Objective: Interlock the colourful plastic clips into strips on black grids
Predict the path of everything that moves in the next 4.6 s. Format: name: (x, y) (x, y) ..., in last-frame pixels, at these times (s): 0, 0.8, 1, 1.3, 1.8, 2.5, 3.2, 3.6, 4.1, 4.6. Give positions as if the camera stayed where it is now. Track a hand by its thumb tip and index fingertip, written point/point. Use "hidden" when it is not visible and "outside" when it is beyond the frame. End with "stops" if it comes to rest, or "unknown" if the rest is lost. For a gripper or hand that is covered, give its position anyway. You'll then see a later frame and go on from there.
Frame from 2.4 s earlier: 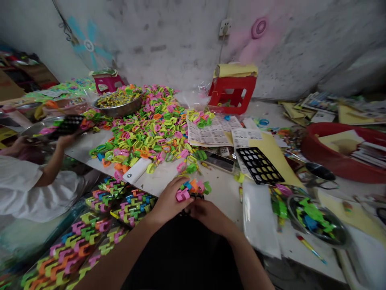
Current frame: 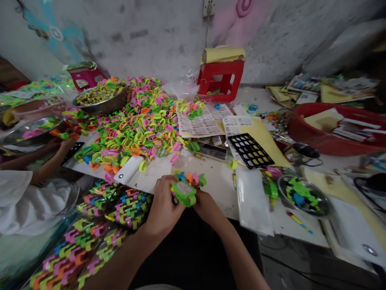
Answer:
green plastic clip: (182, 192) (204, 199) (197, 193) (191, 187) (197, 189) stops
green plastic clip: hidden hidden hidden hidden hidden hidden hidden (214, 183) (212, 189) (223, 197)
pink clip with yellow stem: hidden hidden hidden hidden hidden hidden hidden hidden (156, 158) (151, 186)
left hand: (182, 195)/(179, 183) (195, 206)/(195, 172) (201, 207)/(193, 172) (199, 190)/(195, 171) (156, 159)/(152, 145) (162, 155)/(165, 146) (168, 157)/(172, 154) (174, 171)/(177, 166) (158, 146)/(160, 146) (148, 202)/(147, 198)
right hand: (188, 197)/(183, 191) (191, 195)/(189, 194) (190, 195)/(186, 195) (192, 194)/(187, 195) (218, 188)/(215, 189) (182, 160)/(169, 157) (211, 177)/(200, 174) (223, 171)/(215, 169) (214, 178)/(210, 181) (208, 194)/(205, 195)

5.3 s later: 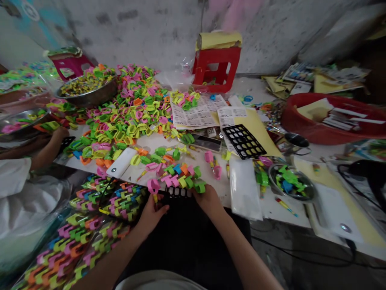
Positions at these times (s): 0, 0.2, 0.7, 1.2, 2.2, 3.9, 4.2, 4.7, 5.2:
black grid holding colourful clips: (179, 188) (179, 188) (192, 187) (184, 186) (184, 186) (186, 182) (185, 183) (187, 184) (188, 185)
green plastic clip: (200, 186) (195, 183) (197, 177) (199, 170) hidden hidden hidden hidden hidden
pink clip with yellow stem: (153, 185) (155, 184) (201, 171) hidden hidden hidden hidden hidden hidden
pink clip with yellow stem: hidden hidden hidden (137, 164) (149, 172) (193, 184) (200, 183) (191, 178) (188, 175)
pink clip with yellow stem: (209, 157) (209, 157) (209, 157) (229, 152) (179, 183) (178, 173) (178, 173) (178, 173) hidden
left hand: (170, 204)/(163, 196) (167, 201)/(160, 195) (200, 179)/(197, 172) (150, 175)/(154, 178) (174, 193)/(164, 179) (179, 183)/(176, 178) (178, 182)/(181, 176) (172, 181)/(173, 172) (190, 175)/(186, 170)
right hand: (192, 186)/(189, 185) (192, 187)/(189, 187) (200, 184)/(194, 182) (223, 167)/(224, 169) (174, 183)/(176, 185) (183, 182)/(182, 180) (186, 182)/(185, 181) (183, 180)/(181, 180) unknown

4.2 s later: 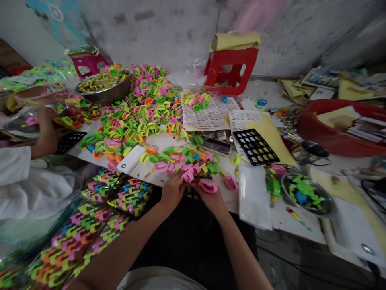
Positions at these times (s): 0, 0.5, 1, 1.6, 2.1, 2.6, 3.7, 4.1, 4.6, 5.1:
black grid holding colourful clips: (193, 185) (194, 186) (197, 187) (201, 183) (206, 189) stops
pink clip with yellow stem: (209, 186) (199, 180) (197, 178) (195, 175) (198, 178) stops
pink clip with yellow stem: (230, 183) (230, 183) (230, 183) (230, 183) (230, 183) (229, 184) (222, 178) stops
green clip with yellow stem: hidden hidden hidden hidden hidden hidden (163, 155) (158, 165) (182, 204) (184, 216)
left hand: (185, 183)/(189, 178) (181, 181)/(182, 173) (199, 178)/(195, 173) (200, 175)/(196, 172) (199, 179)/(196, 171) (167, 170)/(165, 165) (164, 155)/(164, 150) (156, 170)/(158, 166) (179, 213)/(184, 209) (181, 222)/(186, 228)

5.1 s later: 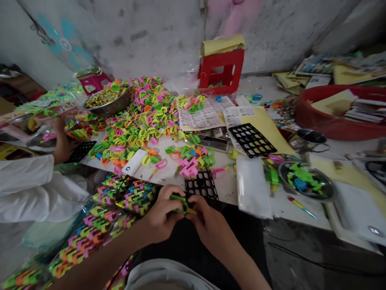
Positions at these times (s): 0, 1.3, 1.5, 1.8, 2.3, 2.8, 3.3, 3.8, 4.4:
green clip with yellow stem: (179, 204) (213, 178) (206, 180) (199, 173) (200, 172) (198, 174) (198, 174) hidden hidden
pink clip with yellow stem: (161, 164) (161, 164) (161, 164) (161, 164) (161, 164) (160, 164) (226, 200) (210, 181) (205, 177)
left hand: (178, 211)/(182, 215) (193, 171)/(195, 167) (194, 176)/(198, 168) (202, 178)/(197, 166) (195, 171)/(190, 164) (154, 174)/(153, 175) (181, 194)/(181, 190) (208, 187)/(205, 167) (207, 176)/(205, 165)
right hand: (191, 214)/(186, 205) (200, 176)/(199, 176) (197, 178)/(194, 178) (196, 180)/(191, 180) (195, 180)/(190, 177) (199, 203)/(195, 201) (203, 186)/(202, 187) (200, 180)/(197, 181) (201, 182)/(195, 181)

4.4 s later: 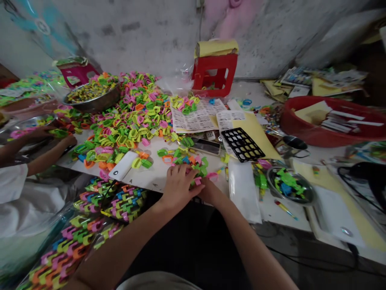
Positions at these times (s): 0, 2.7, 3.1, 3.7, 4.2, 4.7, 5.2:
orange plastic clip: (168, 160) (164, 209) (171, 208) (184, 223) (184, 230) (192, 214) (215, 188)
yellow stem with red tip: hidden hidden (211, 198) (206, 221) (200, 233) (204, 218) hidden
left hand: (201, 184)/(199, 172) (164, 210)/(175, 198) (179, 217)/(180, 196) (192, 231)/(187, 209) (195, 237)/(187, 224) (203, 224)/(196, 207) (197, 194)/(200, 171)
right hand: (194, 187)/(188, 187) (197, 146)/(200, 150) (213, 195)/(210, 194) (204, 224)/(204, 219) (200, 233)/(202, 240) (208, 220)/(205, 217) (200, 186)/(200, 187)

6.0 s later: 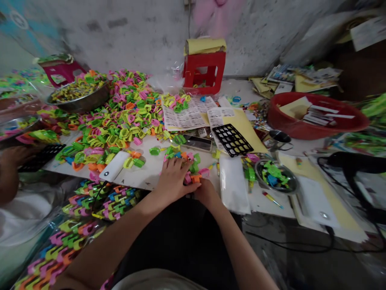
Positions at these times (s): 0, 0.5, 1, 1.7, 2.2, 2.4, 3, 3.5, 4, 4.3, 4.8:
pink clip with yellow stem: (204, 172) (204, 172) (204, 172) (211, 175) (222, 199) (211, 186) (207, 181) stops
green clip with yellow stem: (155, 151) (155, 151) (155, 151) (155, 151) (155, 151) (155, 151) (147, 150) (161, 204) (154, 187) (168, 186) (172, 177)
left hand: (198, 184)/(194, 161) (192, 180)/(195, 163) (199, 178)/(194, 165) (172, 182)/(171, 170) (165, 170)/(162, 170) (160, 170)/(157, 173) (147, 153)/(147, 152) (162, 222)/(166, 199) (171, 189)/(170, 188) (174, 188)/(174, 185) (176, 182)/(175, 181)
right hand: (193, 184)/(189, 183) (191, 186)/(187, 187) (190, 184)/(188, 186) (219, 173)/(211, 170) (216, 197)/(211, 189) (222, 186)/(212, 178) (215, 196)/(211, 195) (175, 220)/(173, 224) (183, 211)/(181, 196) (180, 208)/(180, 193) (181, 203)/(179, 189)

